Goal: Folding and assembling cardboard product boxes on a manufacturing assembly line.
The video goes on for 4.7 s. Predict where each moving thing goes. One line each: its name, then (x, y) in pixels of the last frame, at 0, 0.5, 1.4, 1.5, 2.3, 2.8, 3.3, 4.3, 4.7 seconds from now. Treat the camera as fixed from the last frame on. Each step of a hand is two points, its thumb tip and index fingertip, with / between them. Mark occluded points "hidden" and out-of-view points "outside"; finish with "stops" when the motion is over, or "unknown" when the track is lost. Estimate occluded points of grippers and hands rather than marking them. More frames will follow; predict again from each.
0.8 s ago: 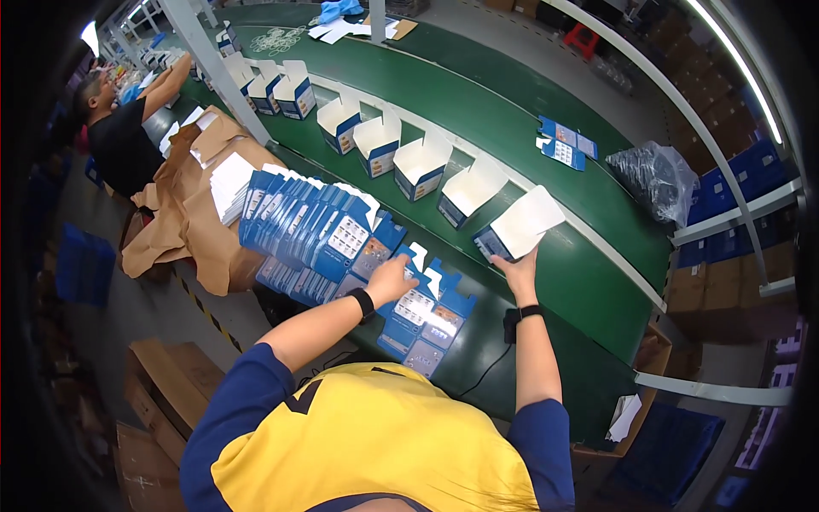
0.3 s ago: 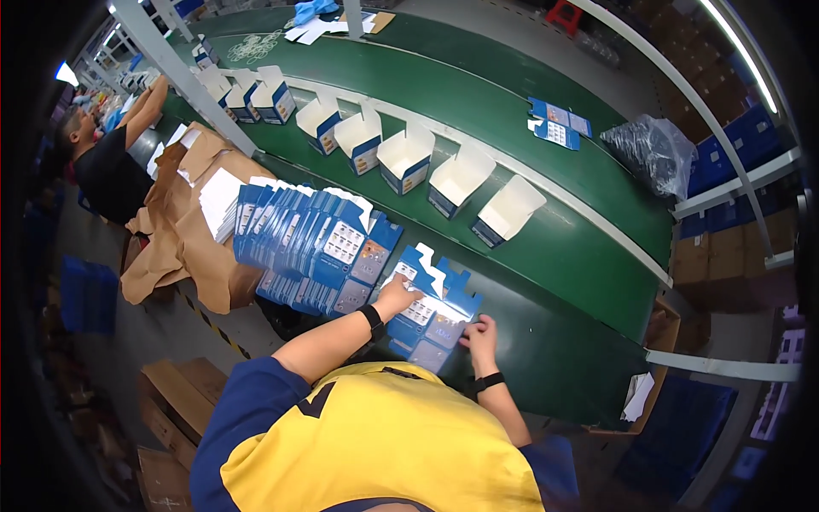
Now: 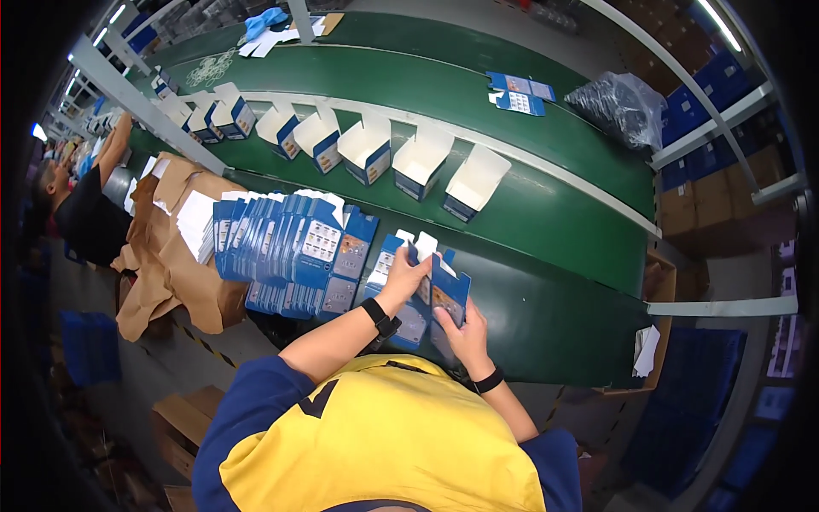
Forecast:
blue and white cardboard box: (438, 294) (474, 305) (494, 299) (487, 293) (474, 300) (478, 311) (493, 278) (464, 188) (464, 188)
blue and white cardboard box: (389, 279) (389, 279) (389, 279) (389, 279) (389, 279) (389, 279) (389, 279) (419, 292) (453, 294)
left hand: (434, 259)/(421, 253) (481, 350)/(494, 288) (468, 323)/(484, 281) (466, 324)/(479, 279) (461, 333)/(485, 259) (471, 336)/(485, 249) (468, 303)/(490, 300) (415, 255)/(399, 253) (444, 267)/(463, 253)
right hand: (442, 310)/(454, 293) (485, 286)/(525, 246) (539, 285)/(547, 227) (523, 277)/(542, 226) (463, 289)/(479, 234) (477, 285)/(490, 233) (524, 255)/(492, 243) (424, 301)/(435, 282) (450, 287)/(496, 244)

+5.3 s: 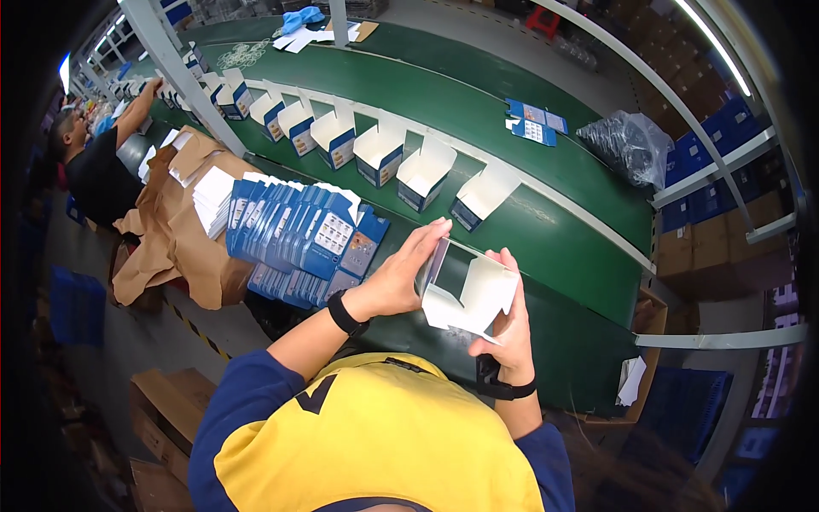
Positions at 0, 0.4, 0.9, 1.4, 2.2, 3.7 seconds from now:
blue and white cardboard box: (467, 292) (484, 293) (480, 289) (465, 296) (483, 295) (492, 202)
left hand: (443, 297)/(448, 222) (455, 323)/(479, 271) (464, 331)/(487, 278) (453, 338)/(479, 253) (470, 333)/(486, 254) (262, 193)/(236, 188)
right hand: (469, 354)/(505, 252) (489, 289)/(522, 239) (499, 286)/(511, 241) (469, 292)/(477, 251) (546, 272)/(531, 234) (401, 299)/(413, 291)

